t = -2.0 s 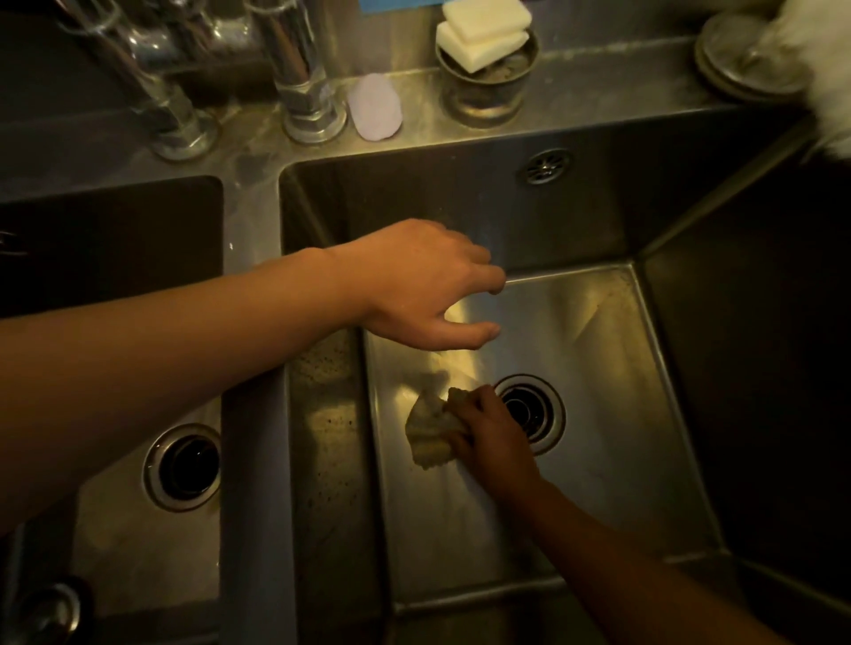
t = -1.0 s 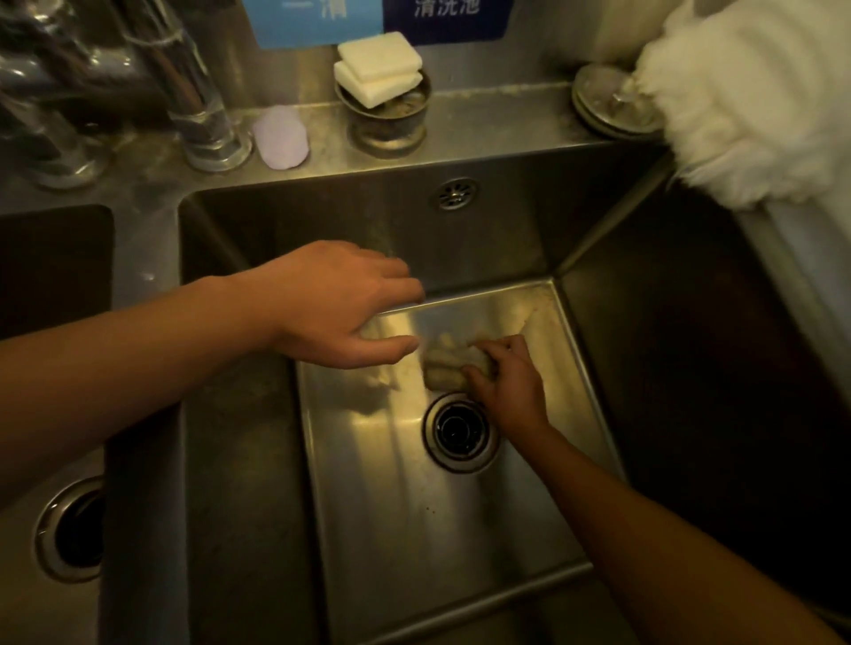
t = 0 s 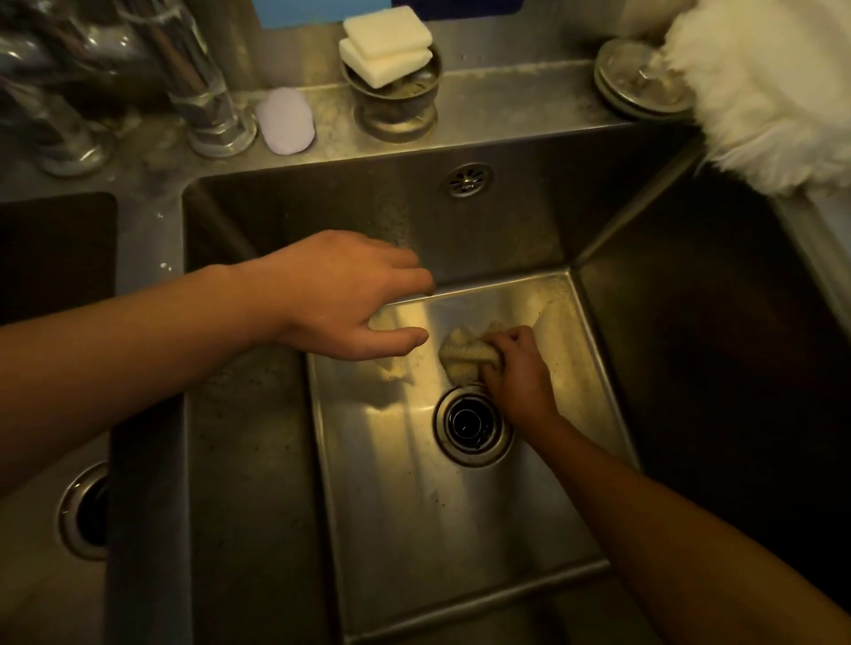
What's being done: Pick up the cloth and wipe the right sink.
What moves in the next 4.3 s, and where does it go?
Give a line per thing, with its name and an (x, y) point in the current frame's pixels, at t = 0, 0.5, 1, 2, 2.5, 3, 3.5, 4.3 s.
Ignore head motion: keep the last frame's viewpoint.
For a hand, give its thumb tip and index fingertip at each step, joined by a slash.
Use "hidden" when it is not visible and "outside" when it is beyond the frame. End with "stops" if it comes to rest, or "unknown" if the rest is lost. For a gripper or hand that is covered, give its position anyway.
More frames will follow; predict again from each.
yellow and grey knitted dishcloth: (469, 354) (395, 391) (514, 382) (539, 321) (392, 376) (409, 348) (329, 389) (465, 522)
left hand: (431, 335)/(437, 290) (433, 335)/(444, 286) (432, 327)/(432, 282) (434, 319)/(446, 270) (434, 315)/(444, 266) (434, 306)/(441, 261) (429, 300)/(436, 257) (433, 300)/(439, 249)
right hand: (483, 368)/(482, 338) (403, 399)/(398, 383) (534, 400)/(525, 370) (549, 334)/(567, 307) (410, 386)/(404, 363) (420, 350)/(420, 329) (345, 398)/(333, 380) (462, 505)/(457, 482)

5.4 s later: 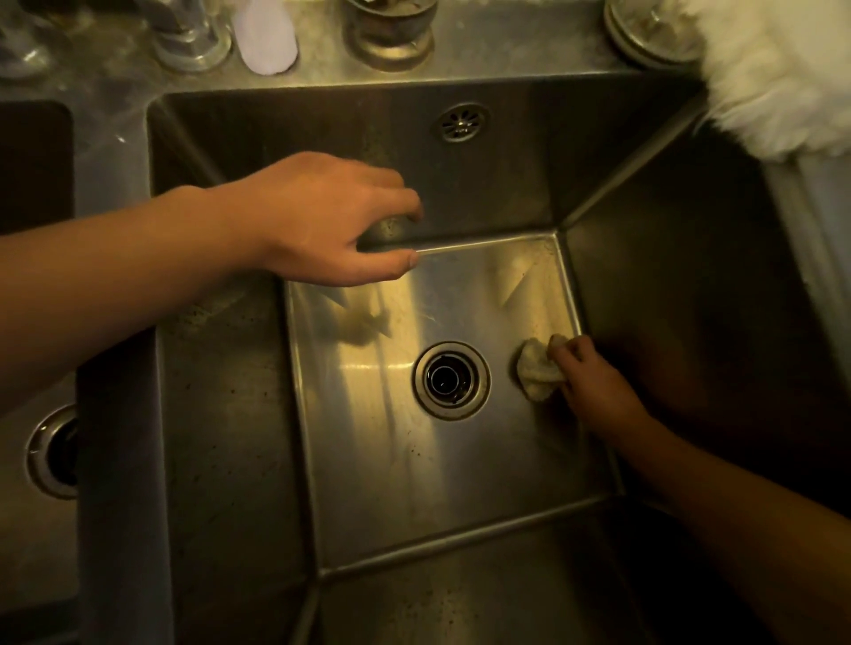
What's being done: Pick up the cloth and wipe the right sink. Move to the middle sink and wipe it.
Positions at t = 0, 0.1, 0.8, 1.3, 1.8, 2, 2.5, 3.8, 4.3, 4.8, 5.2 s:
yellow and grey knitted dishcloth: (537, 370) (548, 396) (459, 357) (406, 419) (456, 353) (412, 337) (479, 332) hidden hidden hidden hidden
left hand: (422, 256)/(429, 205) (422, 256)/(429, 204) (424, 247)/(434, 197) (424, 241)/(432, 193) (423, 243)/(436, 195) (422, 243)/(432, 196) (417, 289)/(403, 242) unknown
right hand: (568, 390)/(554, 357) (576, 408)/(557, 377) (474, 372)/(473, 347) (421, 420)/(415, 392) (470, 366)/(471, 343) (428, 350)/(426, 323) (477, 355)/(505, 324) unknown

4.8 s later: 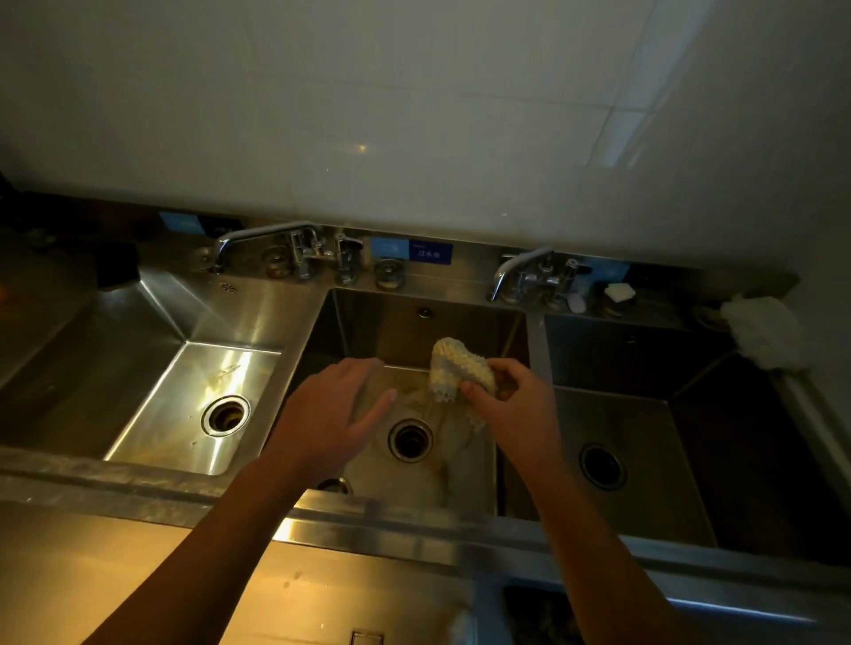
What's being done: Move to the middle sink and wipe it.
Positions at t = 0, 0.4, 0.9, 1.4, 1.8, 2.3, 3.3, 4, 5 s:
yellow and grey knitted dishcloth: (459, 370) (463, 352) (434, 337) (411, 379) (422, 412) (419, 405) (422, 384) (414, 383) (449, 384)
left hand: (393, 392)/(384, 362) (415, 368)/(398, 344) (379, 353)/(372, 338) (364, 374)/(365, 369) (381, 410)/(376, 405) (383, 406)/(379, 399) (382, 393)/(378, 388) (381, 394)/(378, 389) (379, 386)/(376, 382)
right hand: (465, 384)/(480, 362) (469, 364)/(480, 346) (437, 346)/(450, 333) (412, 385)/(428, 377) (423, 417)/(436, 410) (421, 411)/(432, 401) (425, 389)/(436, 384) (418, 385)/(425, 376) (454, 386)/(462, 379)

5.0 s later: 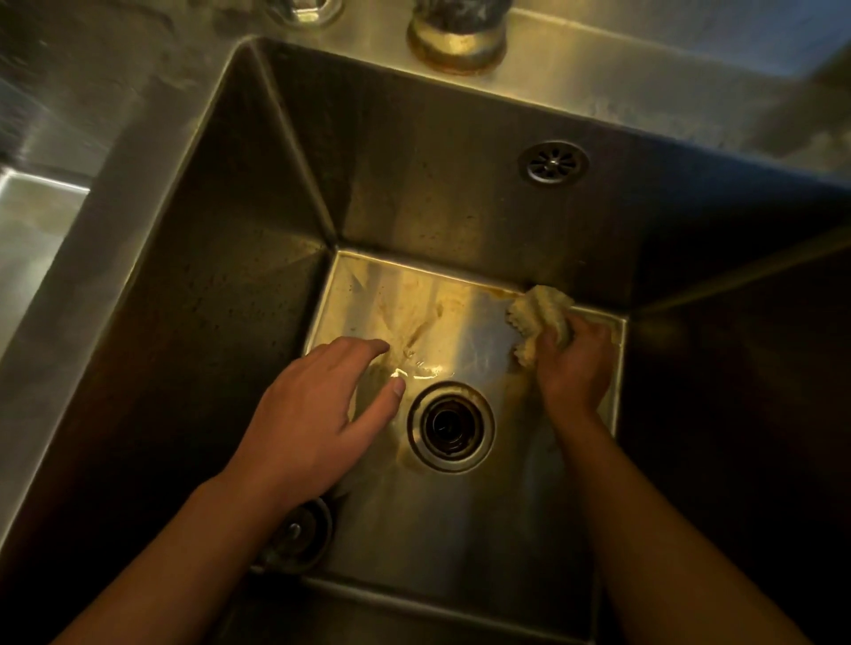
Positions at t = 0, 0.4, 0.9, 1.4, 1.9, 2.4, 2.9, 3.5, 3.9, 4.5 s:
yellow and grey knitted dishcloth: (539, 319) (500, 302) (468, 340) (439, 290) (400, 284) (353, 292) (375, 322) (387, 317) (370, 396) (367, 417)
left hand: (399, 380)/(394, 345) (396, 380)/(392, 343) (393, 377)/(385, 343) (376, 367)/(366, 334) (358, 363)/(346, 336) (354, 370)/(342, 343) (314, 448)/(315, 396) (327, 449)/(326, 397) (327, 448)/(329, 407) (336, 459)/(329, 416)
right hand: (550, 330)/(566, 313) (507, 319)/(515, 292) (486, 355)/(485, 324) (442, 301)/(454, 275) (414, 295)/(416, 264) (370, 301)/(359, 272) (389, 332)/(382, 298) (399, 322)/(391, 294) (390, 401)/(370, 382) (386, 432)/(376, 407)

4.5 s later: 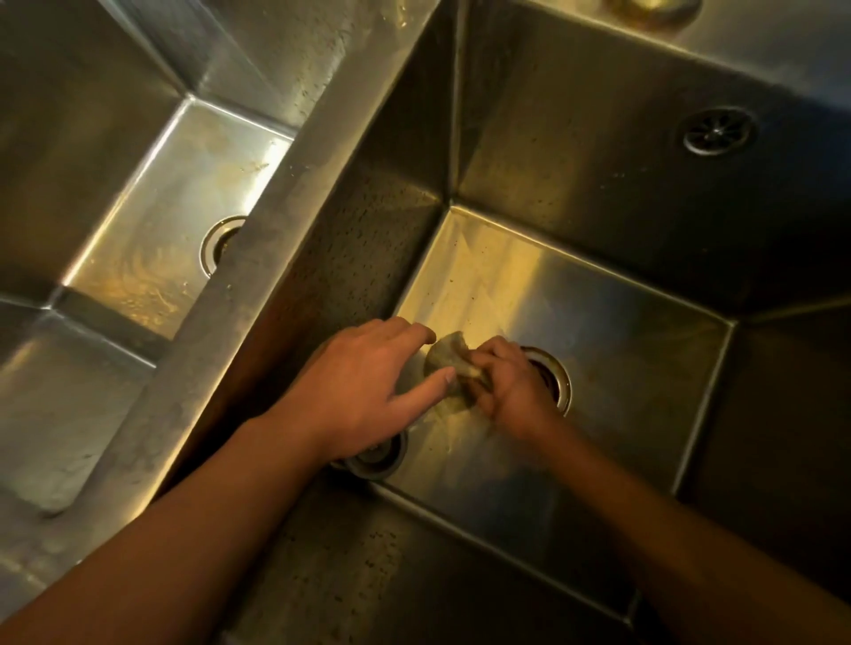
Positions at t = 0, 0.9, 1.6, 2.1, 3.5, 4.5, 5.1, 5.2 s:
yellow and grey knitted dishcloth: (452, 362) (479, 245) (450, 291) (449, 289) (475, 450) (443, 445) (608, 372) (608, 372)
left hand: (455, 368)/(441, 340) (449, 351)/(440, 324) (445, 350)/(437, 326) (445, 347)/(432, 325) (453, 378)/(437, 344) (474, 410)/(460, 369) (554, 385)/(541, 343) (547, 388)/(536, 349)
right hand: (468, 378)/(461, 355) (487, 251)/(496, 219) (455, 318)/(446, 286) (456, 319)/(452, 278) (481, 474)/(476, 426) (454, 440)/(445, 422) (619, 391)/(624, 366) (608, 398)/(620, 370)

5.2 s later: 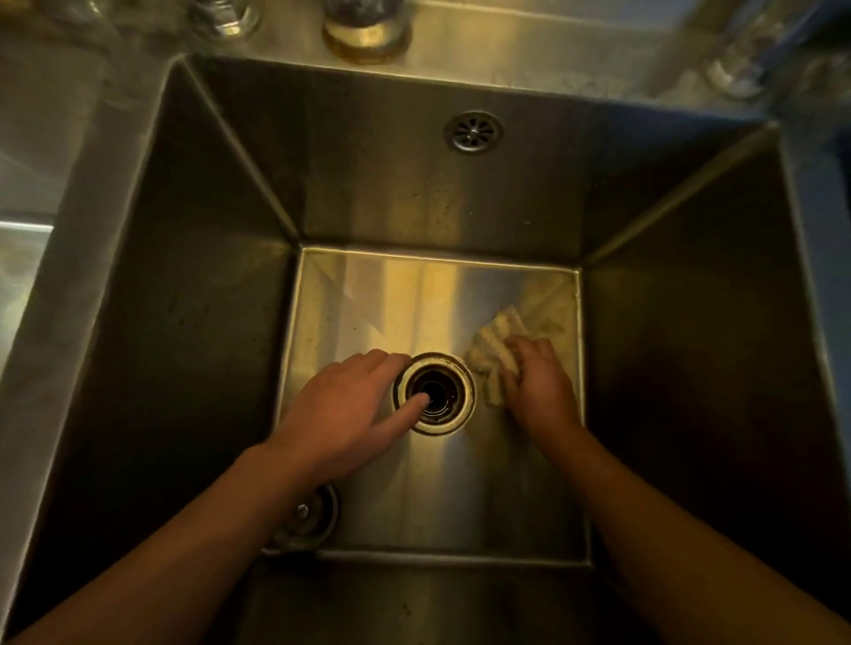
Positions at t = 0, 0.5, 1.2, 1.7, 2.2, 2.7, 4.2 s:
yellow and grey knitted dishcloth: (496, 350) (484, 352) (519, 321) (542, 288) (538, 327) (529, 350) (523, 444)
left hand: (426, 396)/(414, 360) (414, 397)/(402, 369) (419, 378)/(406, 345) (423, 381)/(412, 352) (432, 377)/(423, 349) (433, 390)/(421, 359) (404, 477)/(396, 430)
right hand: (504, 373)/(506, 344) (500, 373)/(494, 346) (532, 332)/(539, 308) (560, 309)/(557, 279) (548, 348)/(566, 318) (548, 369)/(552, 327) (530, 459)/(551, 423)

